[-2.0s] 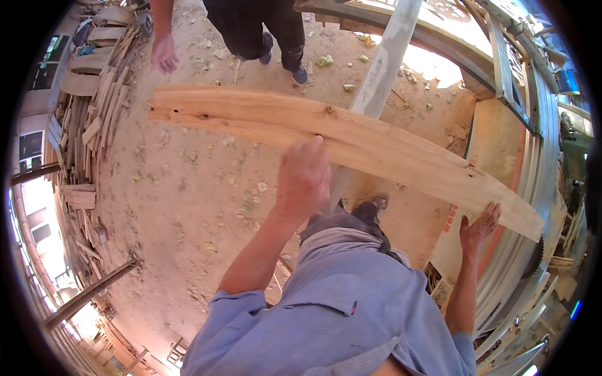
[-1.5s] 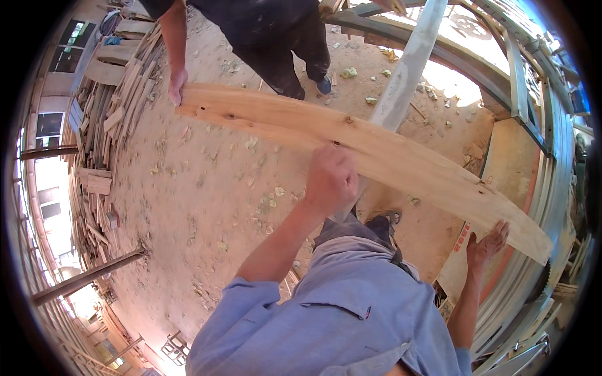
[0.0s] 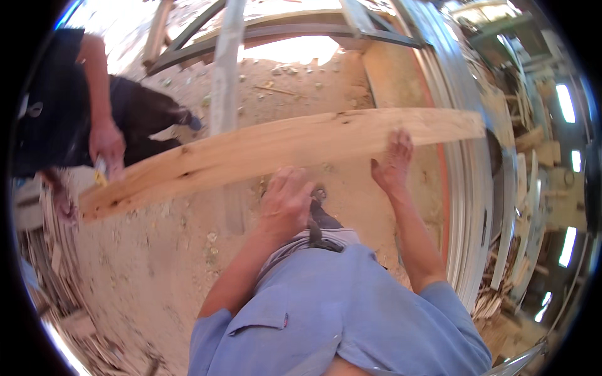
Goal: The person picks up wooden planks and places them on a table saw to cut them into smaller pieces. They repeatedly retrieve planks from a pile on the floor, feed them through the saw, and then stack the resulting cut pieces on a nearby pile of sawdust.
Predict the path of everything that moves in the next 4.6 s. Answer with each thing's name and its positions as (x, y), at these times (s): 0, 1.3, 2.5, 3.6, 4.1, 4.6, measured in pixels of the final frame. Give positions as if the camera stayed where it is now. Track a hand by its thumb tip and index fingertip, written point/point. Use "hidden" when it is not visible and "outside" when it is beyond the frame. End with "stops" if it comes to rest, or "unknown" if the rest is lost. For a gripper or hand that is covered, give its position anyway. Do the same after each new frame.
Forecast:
long knotty wooden plank: (296, 143) (365, 132) (397, 129) (268, 149) (348, 153) (355, 160)
left hand: (307, 197)/(309, 184) (275, 142)/(272, 124) (269, 144)/(262, 127) (297, 147)/(291, 129) (291, 164)/(286, 146) (289, 170)/(281, 149)
right hand: (374, 160)/(396, 130) (369, 162)/(384, 134) (460, 119)/(471, 122) (419, 109)/(419, 111) (378, 136)/(380, 127) (380, 142)/(384, 130)

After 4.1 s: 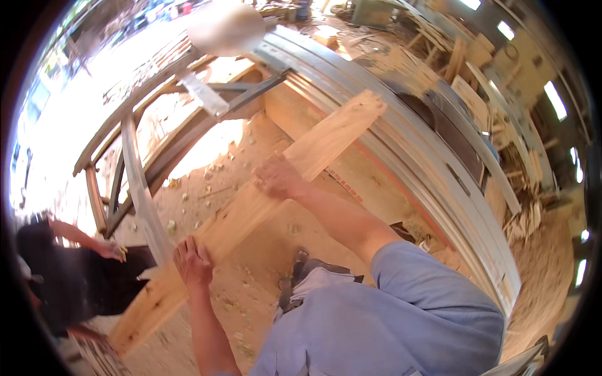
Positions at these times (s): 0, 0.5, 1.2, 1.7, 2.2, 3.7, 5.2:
long knotty wooden plank: (240, 214) (246, 217) (245, 218) (275, 210) (295, 214) (300, 281) (250, 299)
left hand: (200, 248)/(191, 237) (201, 253)/(188, 241) (200, 258)/(186, 245) (190, 289)/(174, 277) (190, 305)/(177, 301) (324, 284)/(306, 271) (309, 261)/(295, 244)
right hand: (257, 183)/(259, 174) (258, 188)/(260, 175) (258, 191)/(258, 178) (265, 223)/(256, 200) (442, 183)/(448, 168) (422, 188)/(404, 187) (397, 184)/(387, 190)

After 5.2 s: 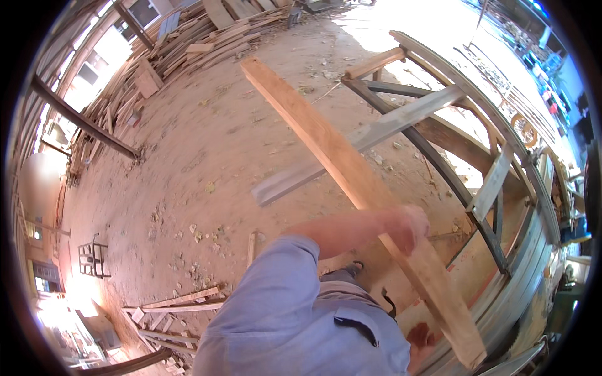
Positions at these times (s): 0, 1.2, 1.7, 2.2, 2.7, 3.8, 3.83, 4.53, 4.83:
long knotty wooden plank: (372, 197) (429, 244) (441, 252) (446, 224) stops
left hand: (404, 251)/(415, 240) (430, 219)/(441, 210) (433, 275)/(455, 266) (447, 263)/(469, 266) (409, 340)/(421, 352) outside outside outside (224, 365)/(233, 362)
right hand: (431, 335)/(428, 327) (386, 332)/(387, 327) (377, 340)/(378, 336) (363, 364)/(362, 361) (260, 276)/(261, 273) (254, 296)/(254, 291) (253, 302)/(253, 297) (246, 283)/(245, 280) (233, 266)/(233, 265)

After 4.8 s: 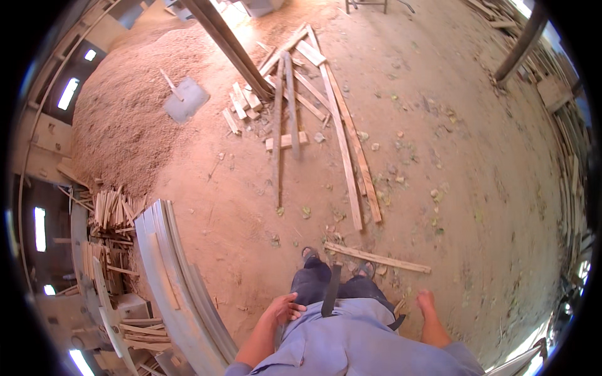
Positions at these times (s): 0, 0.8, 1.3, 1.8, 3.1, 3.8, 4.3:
left hand: (295, 295)/(299, 300) (258, 205)/(254, 203) (265, 198)/(260, 201) (263, 185)/(259, 190) (191, 10)/(180, 18) (201, 28)/(195, 28) (258, 208)/(260, 215)
right hand: (417, 296)/(416, 291) (375, 214)/(376, 211) (378, 161)/(378, 161) (331, 116)/(330, 116) (308, 73)/(308, 76) (202, 45)/(194, 45) (197, 123)/(199, 128)

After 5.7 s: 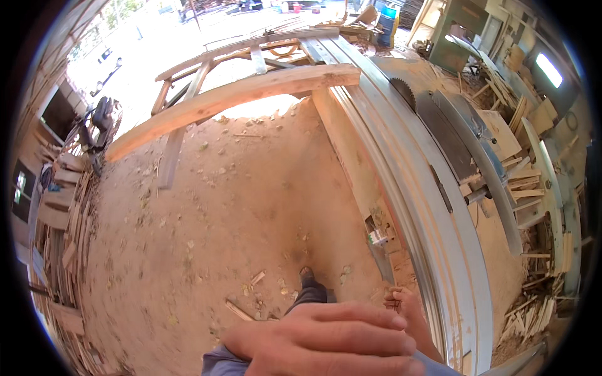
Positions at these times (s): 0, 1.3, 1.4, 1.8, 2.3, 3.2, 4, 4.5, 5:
long knotty wooden plank: (218, 100) (218, 100) (218, 100) (276, 109) (289, 102) hidden hidden hidden hidden
left hand: outside (306, 24)/(305, 34) (303, 27)/(303, 36) (305, 80)/(308, 72) (306, 85)/(311, 78) (292, 197)/(305, 197) (296, 372)/(305, 369) outside outside
right hand: (396, 295)/(392, 291) (367, 149)/(369, 151) (358, 148)/(360, 149) (338, 149)/(343, 149) (305, 174)/(313, 175) (209, 262)/(217, 267) (184, 287)/(185, 284) outside outside

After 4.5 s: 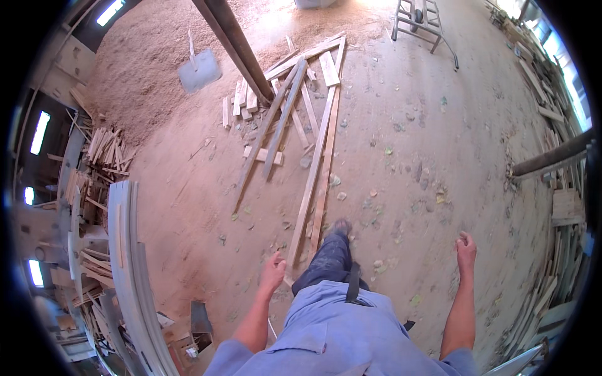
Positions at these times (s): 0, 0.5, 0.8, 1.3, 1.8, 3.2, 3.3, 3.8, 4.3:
short wide pale wooden board: (329, 69) (329, 69) (329, 69) (329, 69) (329, 69) (351, 70) (348, 73) (323, 127) (253, 219)
left hand: (284, 262)/(280, 254) (316, 166)/(313, 167) (307, 107)/(302, 107) (351, 75)/(346, 76) (346, 85)/(336, 90) (325, 61)/(327, 61) (323, 61)/(323, 62) (334, 109)/(331, 115) (265, 243)/(258, 251)
right hand: (455, 244)/(458, 237) (421, 242)/(421, 243) (426, 171)/(425, 173) (403, 59)/(403, 61) (352, 81)/(352, 83) (377, 22)/(374, 25) (377, 21)/(372, 24) (361, 51)/(356, 55) (289, 200)/(275, 211)

